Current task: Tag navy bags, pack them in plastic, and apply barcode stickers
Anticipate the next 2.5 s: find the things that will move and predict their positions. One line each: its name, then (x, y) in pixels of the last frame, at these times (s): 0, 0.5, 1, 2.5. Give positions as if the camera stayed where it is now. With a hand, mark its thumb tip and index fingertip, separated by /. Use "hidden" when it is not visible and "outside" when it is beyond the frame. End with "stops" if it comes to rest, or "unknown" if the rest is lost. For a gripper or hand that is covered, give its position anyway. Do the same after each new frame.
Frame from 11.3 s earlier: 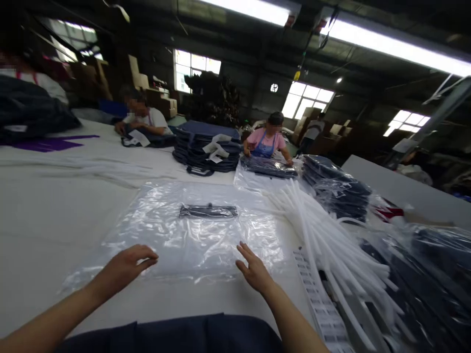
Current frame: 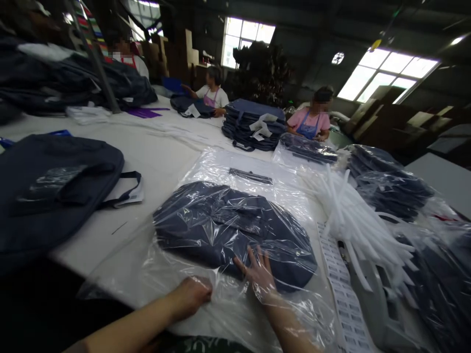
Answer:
navy bag: (232, 233) (224, 238) hidden (220, 237)
left hand: (206, 296)/(206, 299) (220, 288)/(224, 286) unknown
right hand: (248, 271)/(236, 260) (242, 283)/(235, 271) unknown

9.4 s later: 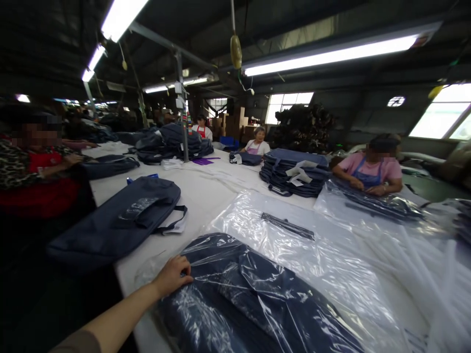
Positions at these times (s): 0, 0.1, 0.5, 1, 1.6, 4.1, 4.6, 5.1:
navy bag: (247, 304) (253, 308) (253, 313) (252, 320) (250, 332) (223, 328) (261, 315) (261, 315)
clear plastic bag: (243, 304) (250, 307) (248, 311) (244, 317) (239, 326) (219, 329) (269, 328) (269, 328)

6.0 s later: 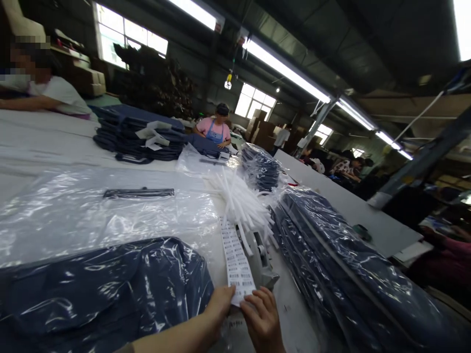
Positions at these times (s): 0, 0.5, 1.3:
barcode sticker sheet: (237, 263) (232, 277) (232, 277)
small barcode sticker: (248, 284) (144, 288) (63, 313)
left hand: (244, 278)/(243, 293) outside outside/(52, 318)
right hand: (249, 306)/(241, 307) (146, 285)/(154, 289) (74, 306)/(78, 311)

